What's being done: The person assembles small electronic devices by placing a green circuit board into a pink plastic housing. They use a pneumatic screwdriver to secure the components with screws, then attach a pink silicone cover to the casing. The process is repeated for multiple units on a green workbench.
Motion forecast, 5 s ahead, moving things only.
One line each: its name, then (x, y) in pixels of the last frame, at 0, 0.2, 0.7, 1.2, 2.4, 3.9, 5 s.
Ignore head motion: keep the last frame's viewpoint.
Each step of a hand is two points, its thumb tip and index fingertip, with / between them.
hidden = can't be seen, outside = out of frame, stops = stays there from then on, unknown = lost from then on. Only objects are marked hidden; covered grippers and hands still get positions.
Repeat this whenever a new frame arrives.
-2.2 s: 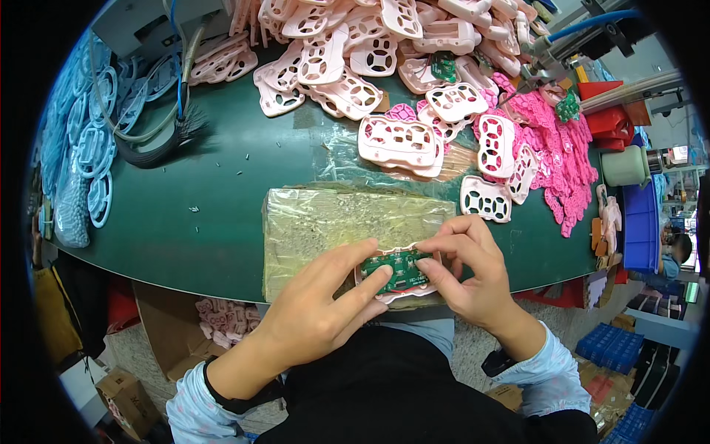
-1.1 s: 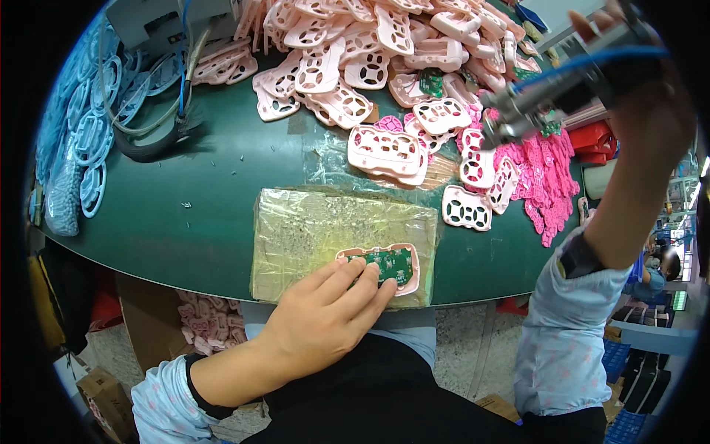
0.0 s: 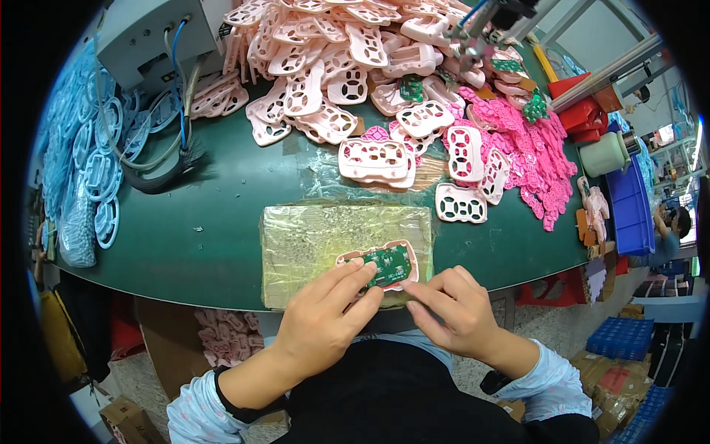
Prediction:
left hand: (364, 308)/(374, 288) (359, 306)/(370, 288) (358, 304)/(374, 288) (362, 308)/(379, 286) (363, 312)/(393, 284) (366, 304)/(390, 275) (366, 306)/(393, 276)
right hand: (413, 306)/(408, 286) (407, 305)/(401, 286) (409, 307)/(403, 286) (413, 305)/(406, 285) (411, 304)/(407, 280) (425, 292)/(420, 279) (411, 302)/(410, 282)

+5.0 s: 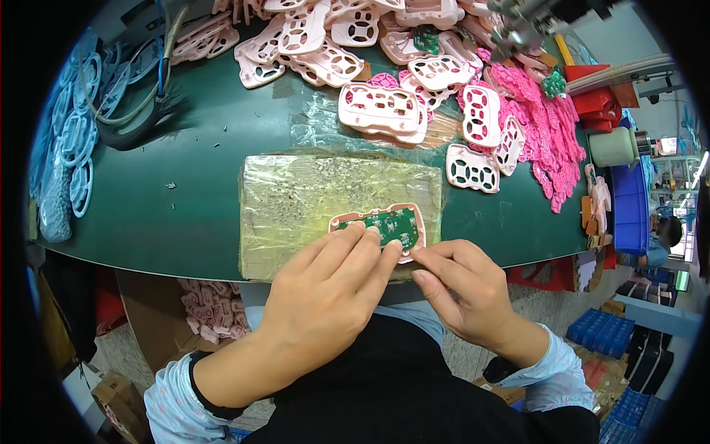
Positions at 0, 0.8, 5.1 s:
pneumatic screwdriver with blue hose: (555, 13) hidden (419, 337)
left hand: (363, 281)/(397, 247) (363, 283)/(393, 250) (360, 267)/(345, 214)

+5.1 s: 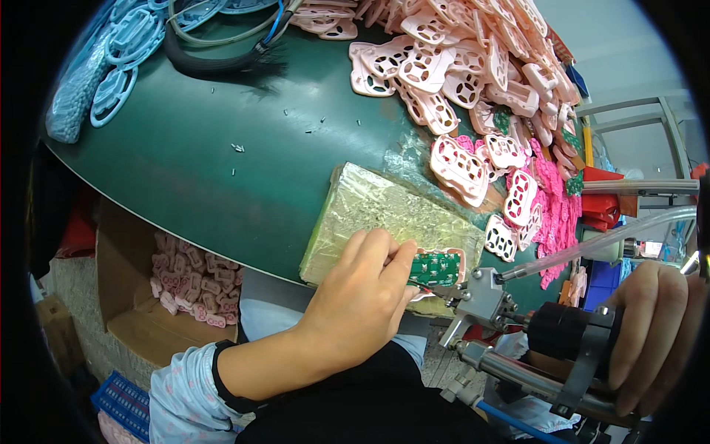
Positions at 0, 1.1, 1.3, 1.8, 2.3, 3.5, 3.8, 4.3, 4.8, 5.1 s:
pink plastic back housing: (435, 272) (438, 280) (438, 280) (438, 280) (438, 280) (438, 280) (438, 280) (414, 272) (391, 265) (374, 271)
green circuit board: (432, 268) (432, 271) (432, 271) (432, 271) (432, 271) (432, 271) (432, 271) (419, 268) (403, 264) (388, 271)
pneumatic screwdriver with blue hose: (566, 335) hidden (694, 163) stops
pink front shell with button holes: (458, 166) (458, 161) (407, 130) (349, 142) (406, 199) (482, 244) (456, 240) (508, 259) (468, 268) (442, 256)
pink front shell with button holes: (466, 191) (466, 191) (466, 191) (423, 155) hidden (458, 171) stops
bright pink silicone keypad: (466, 144) (466, 144) (466, 144) (454, 154) (454, 190) (474, 237) (448, 227) (503, 250) (461, 266) (435, 254)
left hand: (405, 295)/(416, 247) (435, 163)/(444, 142) (385, 135)/(380, 121) (333, 148)/(347, 116) (399, 257)/(398, 147) (466, 248)/(471, 242) (433, 248)/(427, 244) (469, 278)/(457, 258) (396, 300)/(392, 206) (376, 305)/(376, 209)

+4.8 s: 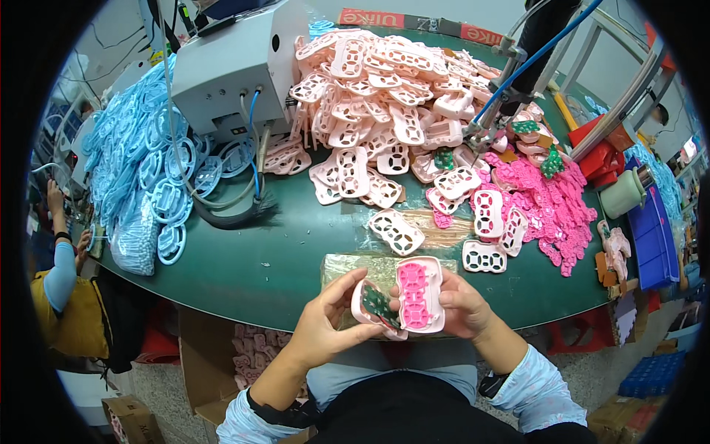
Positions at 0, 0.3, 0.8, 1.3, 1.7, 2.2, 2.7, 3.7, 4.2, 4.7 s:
pink plastic back housing: (376, 310) (360, 316) (363, 308) (382, 298) (377, 300) (387, 301) (403, 302) (404, 296) (405, 309) (390, 307)
green circuit board: (379, 306) (364, 312) hidden hidden hidden hidden hidden hidden hidden hidden
pink front shell with button holes: (420, 294) (397, 292) (373, 307) (386, 303) (378, 305) (389, 307) (408, 309) (410, 301) (406, 315) (392, 314)
bright pink silicone keypad: (414, 294) (392, 292) (378, 304) hidden hidden hidden hidden hidden hidden hidden
left hand: (380, 331)/(364, 272) (359, 336)/(350, 277) (372, 330)/(357, 274) (366, 313)/(370, 284) (369, 317)/(371, 288) (370, 320)/(371, 290) (409, 326)/(404, 298) (415, 320)/(403, 292) (396, 324)/(393, 293) (380, 309)/(385, 288)
right hand: (442, 297)/(405, 265) (410, 299)/(387, 275) (385, 331)/(370, 294) (393, 311)/(388, 278) (389, 310)/(384, 286) (405, 307)/(391, 286) (406, 237)/(405, 270) (409, 242)/(406, 268) (418, 322)/(411, 295) (543, 226)/(553, 175)

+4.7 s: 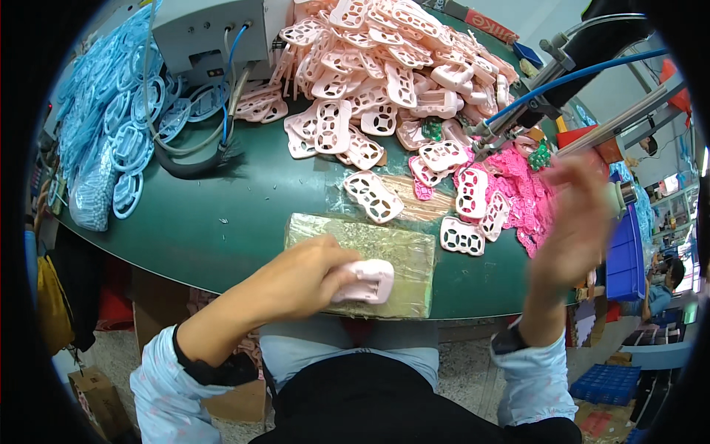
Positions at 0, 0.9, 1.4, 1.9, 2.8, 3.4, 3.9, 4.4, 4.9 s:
pink plastic back housing: (362, 281) (369, 279) (366, 279) (374, 280) (369, 276) (378, 269) (380, 271) (358, 281) (178, 348)
pneumatic screwdriver with blue hose: (577, 61) (486, 318) (438, 303) (479, 267) (431, 246) (463, 331) (353, 310) (625, 123) (624, 73)
pink front shell with button holes: (364, 289) (370, 284) (367, 285) (375, 285) (367, 281) (377, 274) (379, 276) (360, 287) (178, 352)
left hand: (351, 282)/(358, 259) (360, 305)/(375, 260) (363, 302)/(371, 257) (367, 305)/(372, 261) (397, 327)/(401, 284) (402, 330)/(407, 298) (407, 322)/(414, 278) (345, 308)/(364, 271) (191, 368)/(195, 336)
right hand: (553, 215)/(570, 165) (632, 337)/(638, 321) (641, 335)/(631, 292) unknown

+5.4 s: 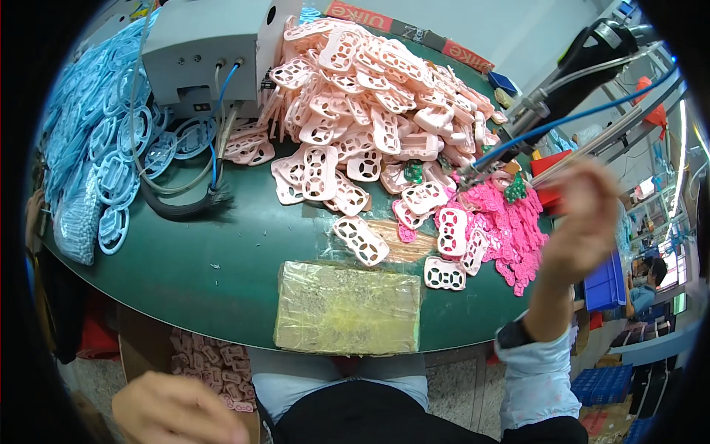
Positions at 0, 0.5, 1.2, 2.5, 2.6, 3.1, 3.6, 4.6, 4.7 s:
pink plastic back housing: (396, 178) (395, 184) (326, 325) (369, 332) (371, 335) (379, 332) (356, 324) stops
green circuit board: (414, 171) (412, 175) (370, 296) (367, 294) (370, 299) (387, 367) (378, 360) stops
right hand: (545, 182)/(556, 155) (382, 201)/(382, 191) (388, 312)/(402, 273) (379, 330)/(389, 311) (382, 335)/(384, 323) (403, 348)/(404, 338) (383, 329)/(386, 311) (389, 359)/(381, 337) (390, 357)/(381, 336)

